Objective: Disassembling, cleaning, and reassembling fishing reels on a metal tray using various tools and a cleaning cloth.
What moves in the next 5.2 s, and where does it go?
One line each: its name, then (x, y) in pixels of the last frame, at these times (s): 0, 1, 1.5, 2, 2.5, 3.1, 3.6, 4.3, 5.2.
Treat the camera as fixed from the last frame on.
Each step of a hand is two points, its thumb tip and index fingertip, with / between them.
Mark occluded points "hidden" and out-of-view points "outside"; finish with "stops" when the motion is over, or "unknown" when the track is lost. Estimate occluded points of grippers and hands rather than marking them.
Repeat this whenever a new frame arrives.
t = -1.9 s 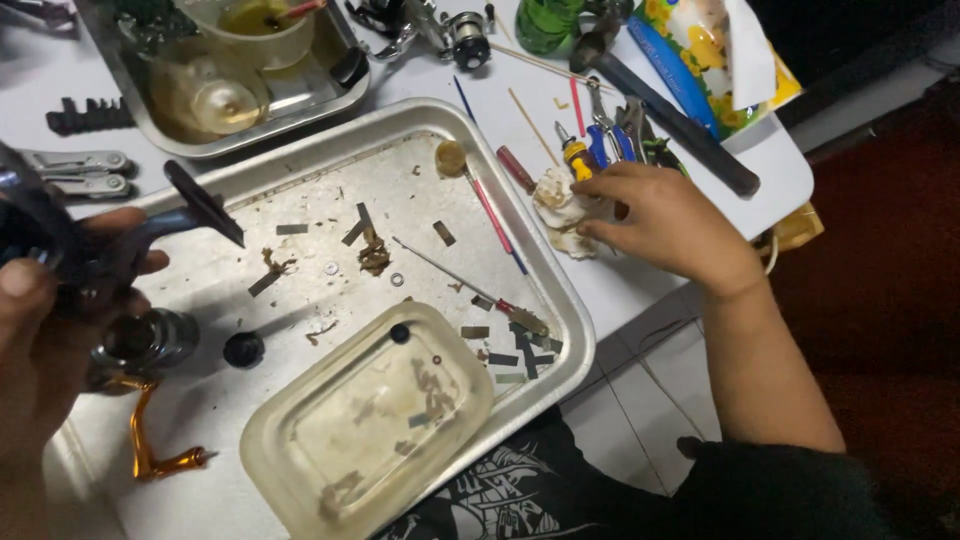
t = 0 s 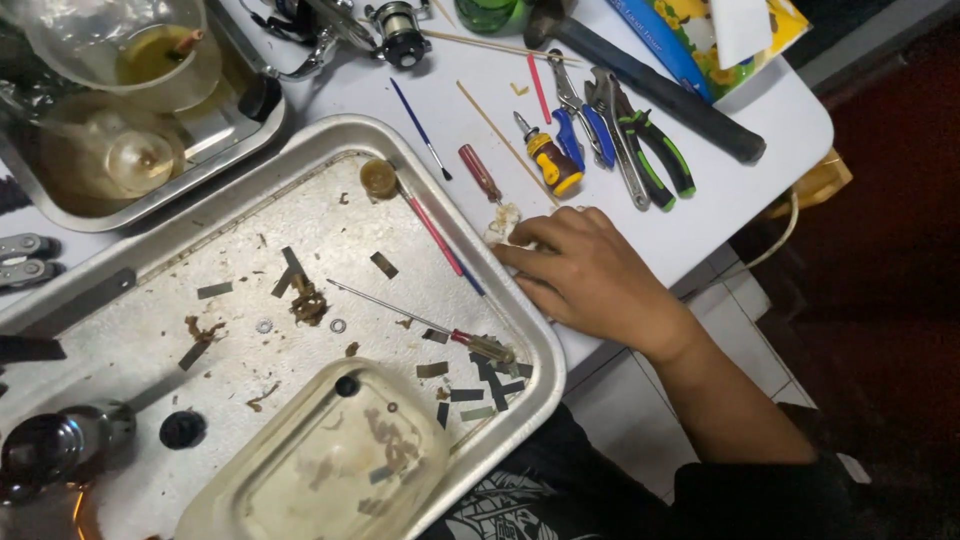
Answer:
stained crumpled white tissue: (506, 228) (756, 151) (682, 143) (546, 254) stops
small silver combination wrench: (573, 105) (573, 105) (573, 105) (573, 105) (565, 96) (560, 91) (562, 83) (580, 53) outside
right hand: (515, 277)/(497, 257) (780, 138)/(785, 124) (696, 138)/(700, 117) (585, 71)/(578, 77) (559, 84)/(580, 83) (552, 86)/(596, 84) (563, 83)/(576, 92) (591, 43)/(592, 32) (24, 477)/outside

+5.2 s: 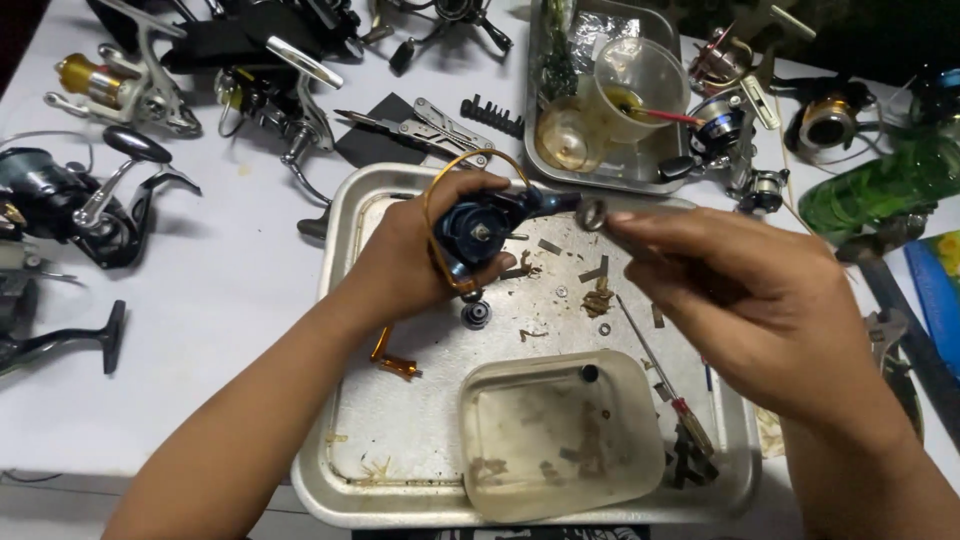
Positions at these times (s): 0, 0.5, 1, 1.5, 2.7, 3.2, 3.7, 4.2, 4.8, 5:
blue spinning reel body with gold bail: (480, 228) (487, 240) (481, 233) (477, 232) (483, 239) (480, 233) (499, 262) (488, 241) (480, 240) (485, 246)
small silver combination wrench: (618, 228) (527, 260) (517, 255) (510, 259) (522, 268) (505, 268) (538, 283) (528, 269) (530, 265) (537, 267)
left hand: (509, 269)/(504, 188) (510, 278)/(508, 206) (515, 268)/(499, 193) (514, 259)/(491, 189) (518, 268)/(504, 195) (495, 246)/(487, 183) (506, 301)/(523, 230) (511, 261)/(500, 194) (500, 255)/(497, 184) (503, 275)/(511, 203)
right hand: (638, 278)/(621, 226) (548, 291)/(520, 260) (532, 294)/(501, 252) (522, 302)/(494, 255) (541, 305)/(511, 259) (522, 310)/(492, 257) (573, 299)/(523, 270) (541, 311)/(513, 262) (539, 294)/(505, 259) (564, 293)/(513, 266)

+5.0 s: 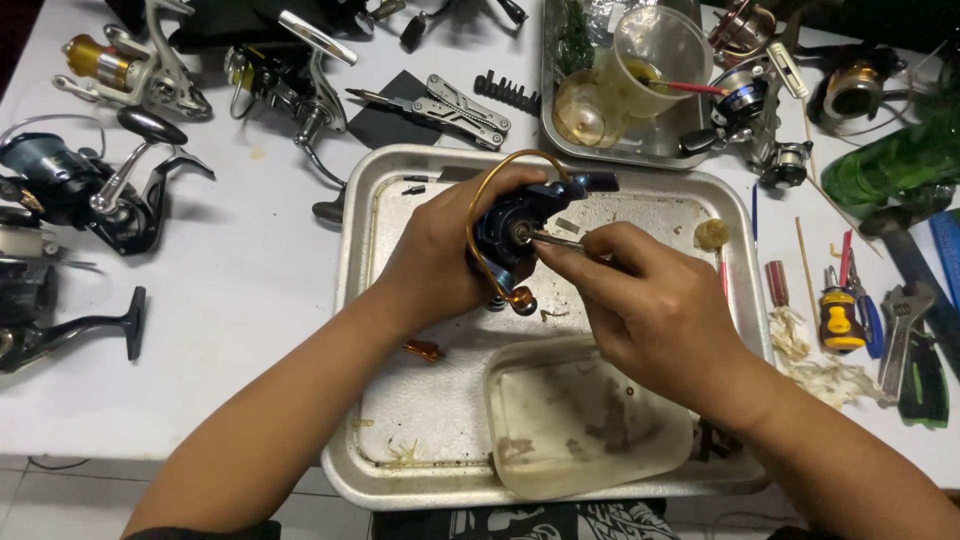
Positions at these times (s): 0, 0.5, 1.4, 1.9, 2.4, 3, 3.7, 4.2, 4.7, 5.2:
blue spinning reel body with gold bail: (510, 225) (515, 232) (507, 221) (505, 227) (510, 237) (514, 246) (511, 233) (480, 187) (516, 185) (656, 241)
small silver combination wrench: (567, 245) (581, 250) (562, 245) (560, 252) (567, 258) (572, 270) (571, 255) outside (830, 334) (866, 374)
left hand: (527, 254)/(538, 179) (527, 268)/(544, 192) (526, 225)/(518, 168) (527, 235)/(526, 179) (531, 265)/(536, 196) (535, 275)/(542, 206) (534, 266)/(537, 190) (516, 225)/(487, 151) (519, 160)/(506, 143) (689, 247)/(635, 204)
right hand: (591, 271)/(541, 245) (600, 268)/(549, 244) (558, 299)/(529, 247) (559, 293)/(528, 249) (571, 295)/(534, 262) (574, 301)/(540, 273) (582, 289)/(549, 259) outside (829, 365)/(826, 323) (805, 283)/(762, 241)

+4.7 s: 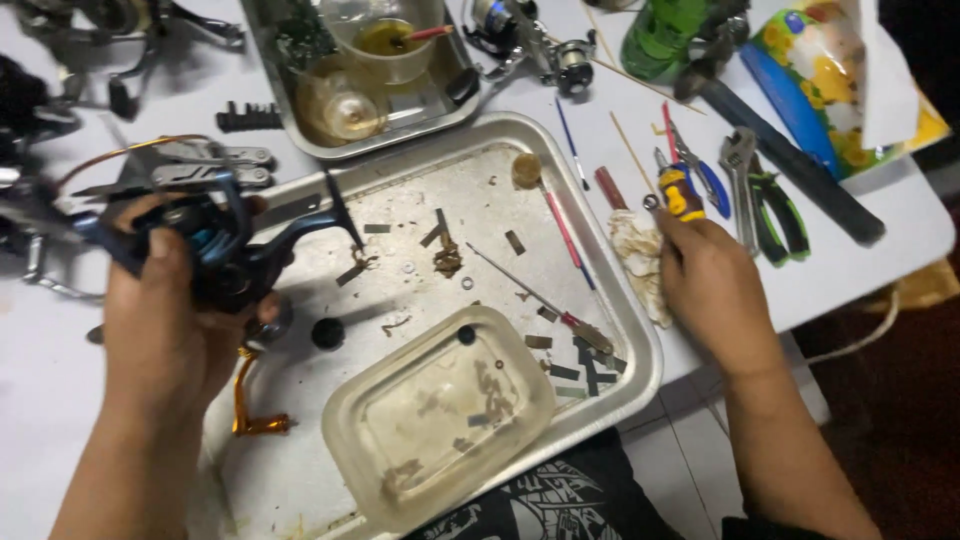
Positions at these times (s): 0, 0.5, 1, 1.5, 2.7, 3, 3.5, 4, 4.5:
blue spinning reel body with gold bail: (210, 247) (349, 253) (360, 289) (359, 284) (240, 252) (271, 261) (252, 258) (227, 266) (258, 283)
small silver combination wrench: (662, 222) (670, 265) (670, 265) (670, 265) (670, 265) (665, 243) (668, 227) (695, 159) (355, 282)
left hand: (168, 232)/(185, 205) (349, 260)/(350, 208) (364, 328)/(385, 202) (337, 311)/(386, 201) (274, 270)/(230, 177) (331, 293)/(251, 198) (295, 297)/(260, 218) (296, 289)/(234, 217) (314, 298)/(245, 225)
right hand: (673, 252)/(658, 212) (490, 241)/(471, 198) (475, 211)/(473, 232) (461, 199)/(451, 217) (698, 213)/(696, 205) (677, 270)/(677, 248) (686, 252)/(692, 234) (735, 209)/(725, 174) (402, 304)/(365, 265)

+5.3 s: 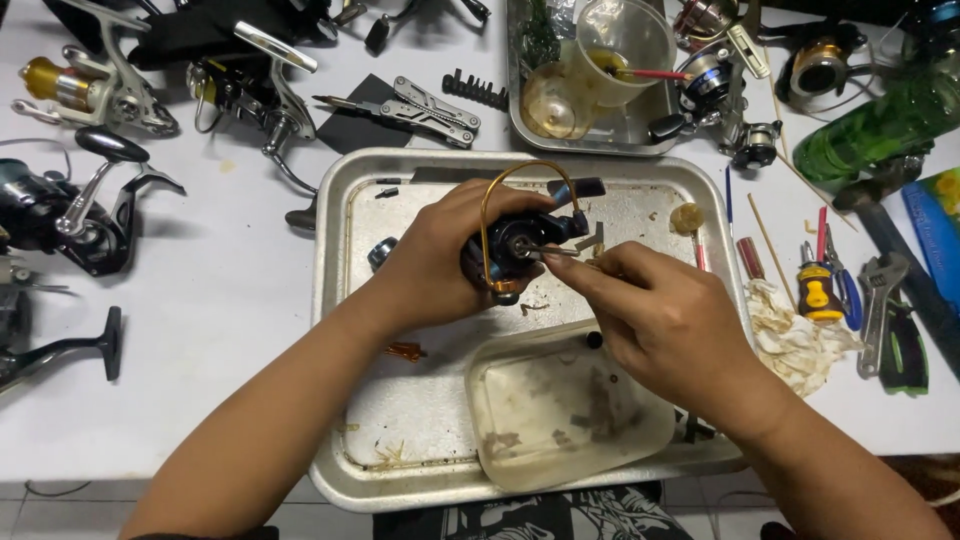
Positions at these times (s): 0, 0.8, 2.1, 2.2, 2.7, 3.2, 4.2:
blue spinning reel body with gold bail: (513, 243) (517, 252) (493, 218) (474, 213) (497, 243) (460, 169) (525, 238)
small silver combination wrench: (567, 256) (576, 264) (509, 276) (502, 269) (550, 268) (591, 253) (799, 239)
left hand: (531, 273)/(548, 207) (535, 280)/(555, 213) (504, 211)/(501, 158) (503, 202)/(490, 153) (525, 253)/(524, 197) (510, 190)/(477, 121) (504, 271)/(557, 197)
right hand: (598, 286)/(552, 258) (599, 297)/(556, 265) (521, 336)/(515, 261) (518, 332)/(508, 253) (572, 298)/(533, 255) (629, 318)/(601, 226) (807, 263)/(797, 257)

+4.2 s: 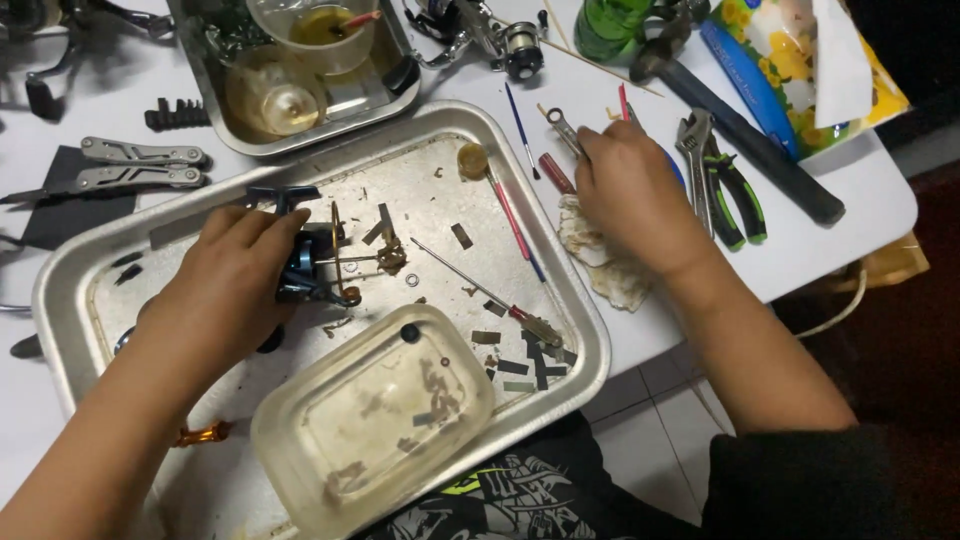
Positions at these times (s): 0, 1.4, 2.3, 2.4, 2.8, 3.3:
stained crumpled white tissue: (605, 258) (604, 113) (609, 160) (606, 159) (607, 156) (615, 197)
small silver combination wrench: (574, 144) hidden (545, 147) stops
left hand: (287, 304)/(300, 206) (610, 137)/(625, 140) (609, 172)/(612, 198) (604, 170)/(615, 199) (573, 192)/(631, 184) outside/(57, 341)
right hand: (592, 166)/(586, 161) (627, 150)/(628, 128) (593, 193)/(617, 160) (592, 187)/(619, 161) (593, 178)/(606, 161) (621, 197)/(613, 180)

